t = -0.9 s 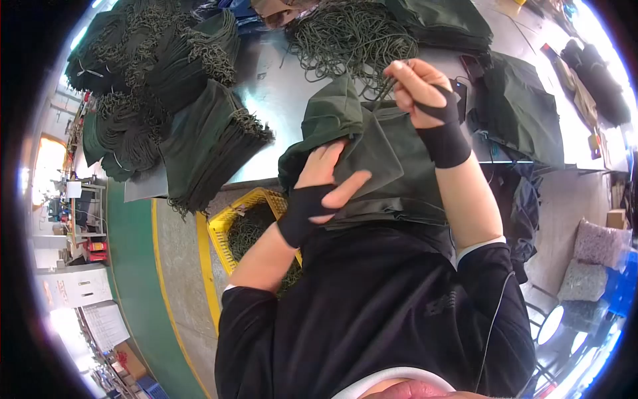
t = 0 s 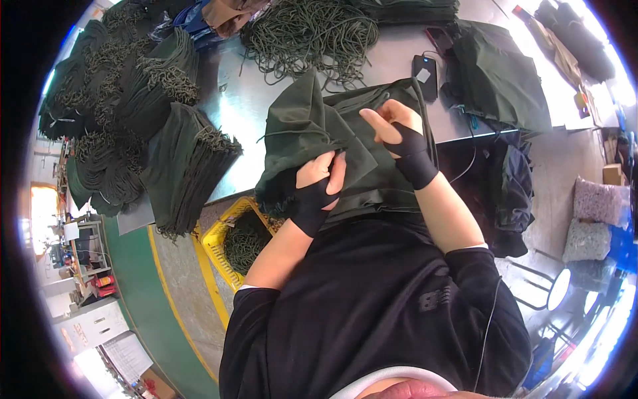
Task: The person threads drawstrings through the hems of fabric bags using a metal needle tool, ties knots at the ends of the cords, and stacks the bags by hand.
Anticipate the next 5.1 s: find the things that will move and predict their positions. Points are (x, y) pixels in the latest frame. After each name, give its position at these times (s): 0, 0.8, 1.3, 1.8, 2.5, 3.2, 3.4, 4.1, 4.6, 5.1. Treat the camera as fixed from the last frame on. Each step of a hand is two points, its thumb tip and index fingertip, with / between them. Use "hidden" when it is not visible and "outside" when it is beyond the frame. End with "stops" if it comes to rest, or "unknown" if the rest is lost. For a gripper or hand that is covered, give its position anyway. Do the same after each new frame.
dark green fabric bag: (307, 135) (295, 161) (297, 166) (295, 173) (310, 151) stops
olive drawstring cord: hidden (282, 166) (282, 166) (282, 166) (325, 154) (343, 157) (344, 161) (347, 158) (377, 184) (377, 198)
left hand: (341, 156)/(340, 159) (360, 176)/(357, 181) (353, 210)/(346, 209) (337, 206)/(336, 209) (313, 173)/(328, 177) (314, 138)/(328, 134) (330, 141)/(344, 138) (339, 141)/(353, 144) (376, 191)/(379, 208) (376, 204)/(378, 220)
right hand: (368, 110)/(379, 118) (326, 147)/(323, 143) (312, 167)/(317, 169) (309, 171)/(310, 166) (321, 155)/(326, 156) (353, 167)/(356, 168) (349, 161)/(353, 163) (352, 166)/(357, 167) (390, 185)/(365, 176) (387, 200)/(370, 192)

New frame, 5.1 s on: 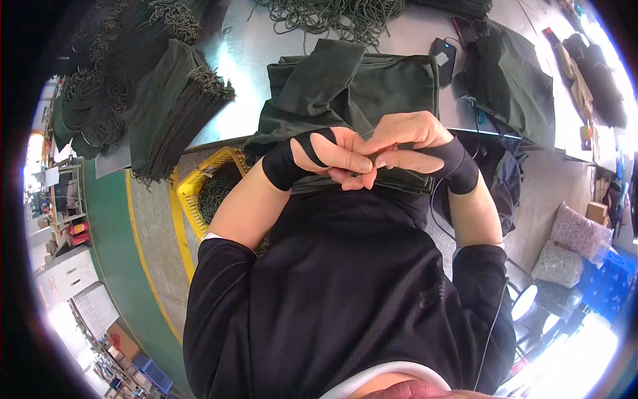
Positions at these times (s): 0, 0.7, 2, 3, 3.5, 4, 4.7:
olive drawstring cord: (373, 160) (354, 150) (349, 164) (345, 153) stops
left hand: (369, 166)/(368, 184) (332, 138)/(337, 132) (344, 160)/(353, 152) (338, 153)/(349, 143) (336, 158)/(341, 150) stops
right hand: (382, 164)/(366, 151) (367, 191)/(365, 191) (352, 156)/(358, 144) (353, 148)/(356, 146) (352, 154)/(355, 151) (351, 158)/(348, 152) (350, 156)/(346, 156)

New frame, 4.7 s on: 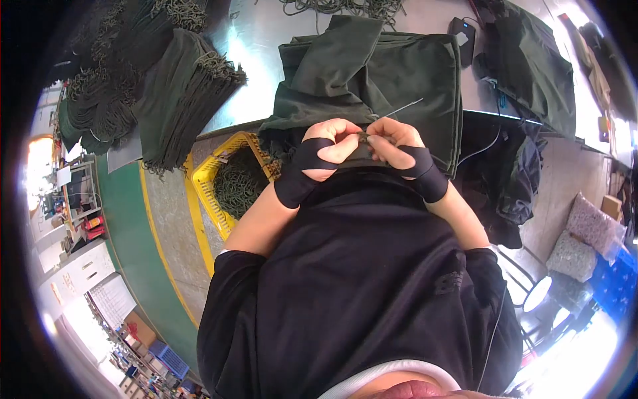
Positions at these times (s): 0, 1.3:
left hand: (354, 140)/(360, 135) (351, 166)/(346, 163)
right hand: (370, 139)/(366, 138) (403, 129)/(392, 127)

